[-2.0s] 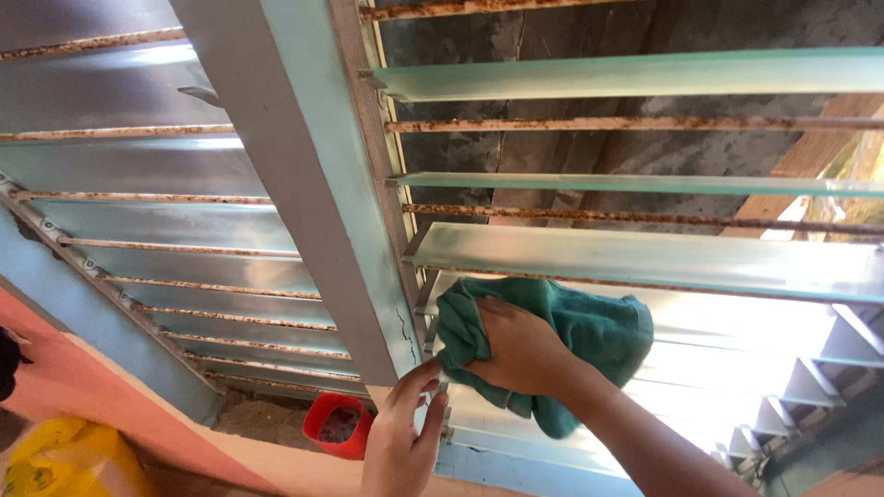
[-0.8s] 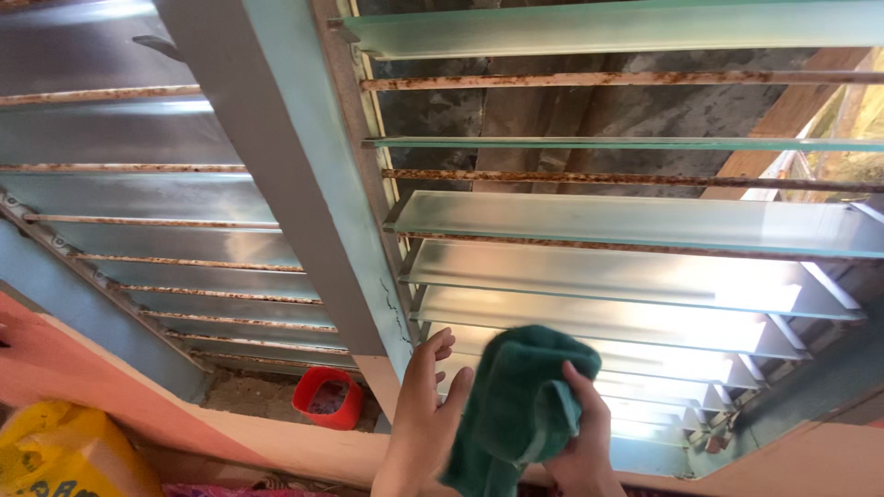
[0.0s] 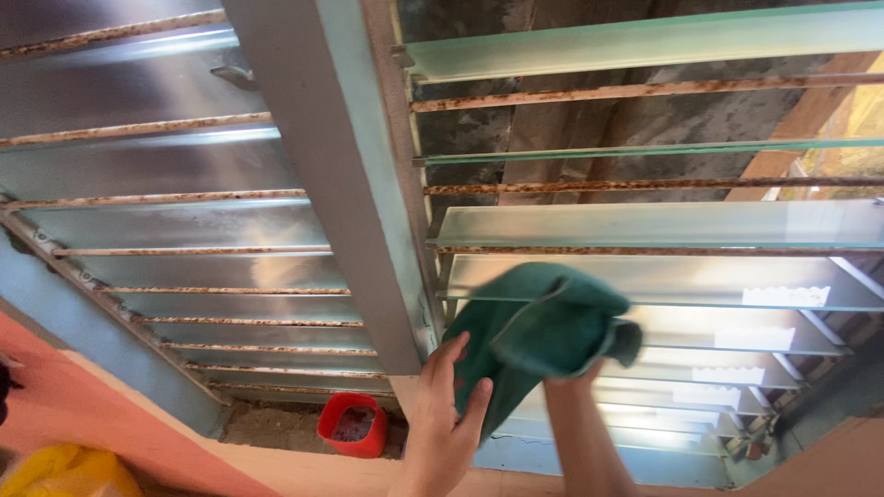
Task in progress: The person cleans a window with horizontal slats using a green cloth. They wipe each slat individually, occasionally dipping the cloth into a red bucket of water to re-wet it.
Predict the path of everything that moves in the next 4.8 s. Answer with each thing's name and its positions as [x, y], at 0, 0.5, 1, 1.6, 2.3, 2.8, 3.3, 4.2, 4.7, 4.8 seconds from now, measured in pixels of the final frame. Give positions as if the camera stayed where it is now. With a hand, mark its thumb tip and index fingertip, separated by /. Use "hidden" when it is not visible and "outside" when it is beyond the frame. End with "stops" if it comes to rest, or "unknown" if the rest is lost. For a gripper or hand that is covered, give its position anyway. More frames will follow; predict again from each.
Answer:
green cloth: [541, 331] [758, 326] [879, 414] [760, 358] [554, 323] [603, 336] [582, 344] [541, 341] [570, 343] [606, 346]
left hand: [485, 384]/[462, 339] [566, 394]/[543, 348] [568, 384]/[551, 327] [543, 384]/[524, 332] [514, 386]/[498, 344] [497, 402]/[478, 363] [510, 384]/[492, 345] [487, 389]/[462, 346] [522, 371]/[505, 331] [546, 369]/[530, 324]
right hand: [622, 327]/[589, 288] [877, 340]/[833, 294] outside [724, 336]/[732, 318] [492, 342]/[499, 303] [527, 305]/[570, 305] [525, 331]/[557, 312] [465, 343]/[502, 305] [525, 319]/[548, 313] [585, 304]/[606, 298]

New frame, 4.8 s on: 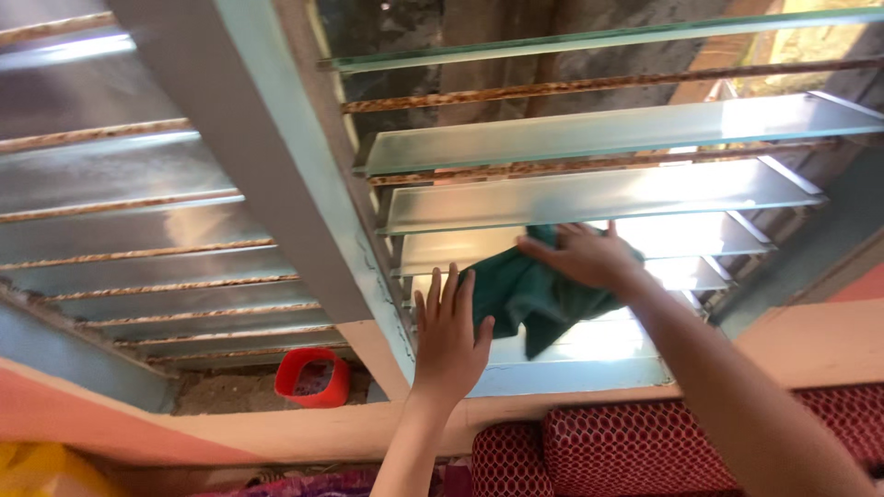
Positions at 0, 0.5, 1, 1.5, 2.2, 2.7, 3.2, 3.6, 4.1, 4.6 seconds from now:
green cloth: [550, 287] [666, 275] [721, 314] [646, 307] [638, 293] [459, 309] [535, 348] [522, 308] [557, 289] [660, 290]
left hand: [489, 318]/[468, 275] [531, 323]/[512, 274] [722, 380]/[688, 312] [585, 358]/[570, 337] [494, 369]/[485, 352] [433, 372]/[431, 369] [442, 366]/[443, 352] [457, 347]/[455, 329] [510, 289]/[490, 263] [600, 312]/[588, 268]
right hand: [526, 247]/[548, 239] [686, 228]/[701, 222] [806, 314]/[749, 282] [739, 272]/[718, 248] [683, 259]/[665, 240] [478, 273]/[458, 256] [581, 303]/[548, 310] [466, 344]/[463, 299] [514, 294]/[506, 258] [607, 300]/[600, 259]

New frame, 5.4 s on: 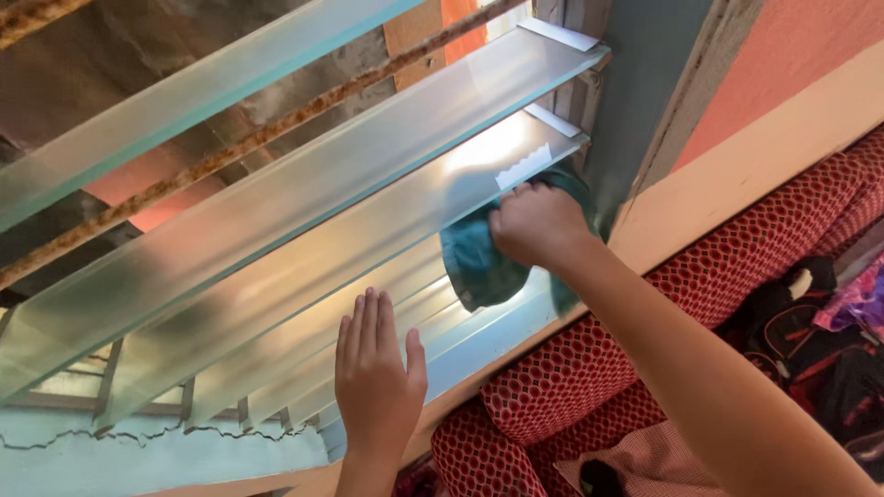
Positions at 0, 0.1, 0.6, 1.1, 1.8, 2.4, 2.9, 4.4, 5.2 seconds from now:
green cloth: [511, 242] [507, 239] [545, 327] [460, 291] [405, 303] [223, 440] [339, 396] [413, 322] [328, 357]
left hand: [411, 332]/[382, 295] [409, 328]/[379, 293] [401, 330]/[374, 293] [389, 347]/[372, 302] [336, 425]/[312, 381] outside [289, 488]/[265, 469] [316, 398]/[293, 392] [251, 430]/[218, 405]
right hand: [498, 209]/[508, 207] [490, 200]/[496, 207] [589, 286]/[555, 270] [533, 228]/[505, 205] [437, 248]/[405, 233] [245, 380]/[194, 392] [311, 441]/[309, 394] [393, 346]/[358, 337] [288, 400]/[251, 381]

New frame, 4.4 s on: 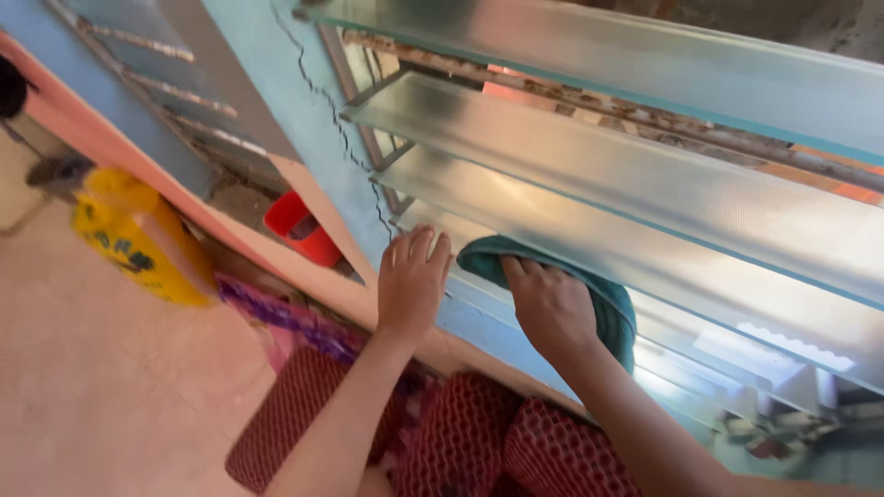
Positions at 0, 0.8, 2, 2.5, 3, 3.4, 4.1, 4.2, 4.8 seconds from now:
green cloth: [559, 290] [486, 242] [732, 339] [769, 385] [716, 380] [721, 372] [643, 328] [587, 310] [556, 311]
left hand: [449, 257]/[444, 237] [404, 229]/[407, 193] [466, 259]/[469, 219] [491, 266]/[495, 226] [495, 267]/[501, 229] [494, 263]/[503, 229] [486, 255]/[495, 217] [470, 259]/[482, 217] [376, 319]/[382, 284]
right hand: [527, 287]/[513, 255] [436, 238]/[433, 203] [673, 236]/[693, 226] [787, 346]/[797, 352] [810, 373]/[802, 326] [852, 350]/[842, 305] [706, 279]/[729, 276] [671, 267]/[696, 262] [479, 214]/[502, 199]

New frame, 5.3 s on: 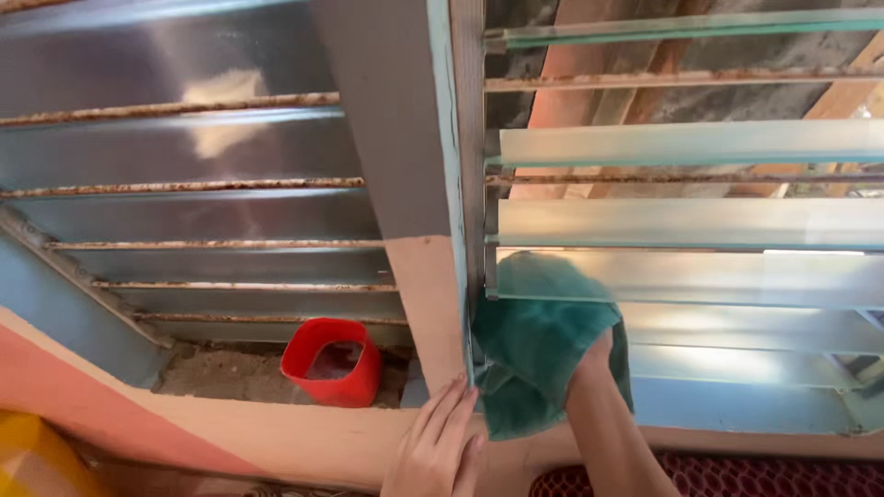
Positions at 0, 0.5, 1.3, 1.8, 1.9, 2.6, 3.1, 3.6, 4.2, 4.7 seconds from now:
green cloth: [546, 342] [566, 354] [619, 382] [748, 370] [794, 370] [827, 394] outside [805, 404] [788, 367] [730, 373]
left hand: [470, 447]/[463, 402] [486, 458]/[480, 412] [533, 449]/[528, 410] [561, 369]/[542, 319] [560, 371]/[543, 319] [604, 350]/[580, 307] [585, 346]/[584, 311] [604, 359]/[589, 302] [602, 361]/[588, 308] [557, 402]/[544, 346]
right hand: [519, 323]/[526, 297] [582, 350]/[585, 335] [508, 327]/[544, 329] [713, 297]/[724, 287] [743, 289]/[757, 272] [764, 291]/[766, 292] [851, 368]/[847, 347] outside/[868, 365] [830, 338]/[816, 302] [754, 330]/[741, 299]

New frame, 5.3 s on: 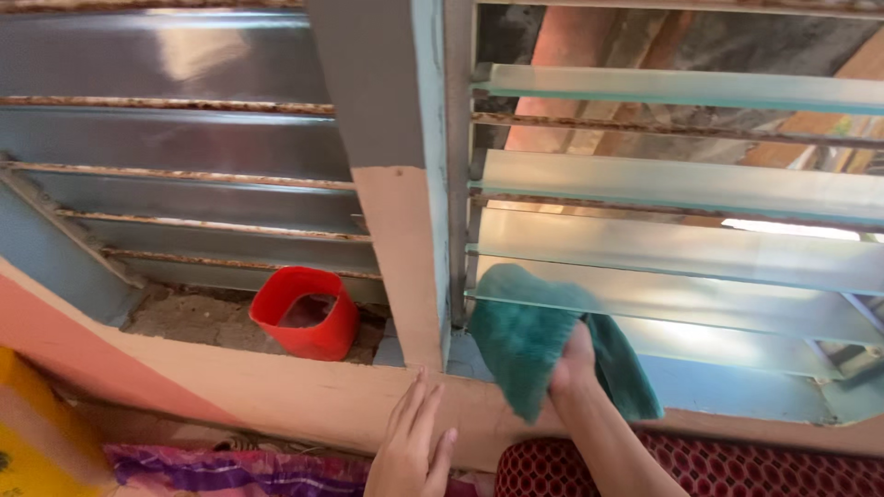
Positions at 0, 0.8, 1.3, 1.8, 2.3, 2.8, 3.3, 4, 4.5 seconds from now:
green cloth: [550, 335] [539, 343] [539, 352] [595, 350] [576, 326] [768, 360] [786, 381] [578, 354] [676, 370]
left hand: [448, 430]/[435, 386] [484, 437]/[475, 402] [481, 414]/[473, 380] [513, 330]/[494, 295] [487, 325]/[479, 277] [585, 340]/[580, 297] [596, 392]/[596, 344] [448, 400]/[456, 348] [473, 409]/[470, 352]
right hand: [553, 295]/[537, 286] [536, 351]/[556, 333] [476, 308]/[490, 288] [570, 325]/[588, 299] [506, 287]/[514, 262] [743, 295]/[757, 298] [749, 390]/[762, 348] [460, 366]/[490, 299] [619, 358]/[653, 338]

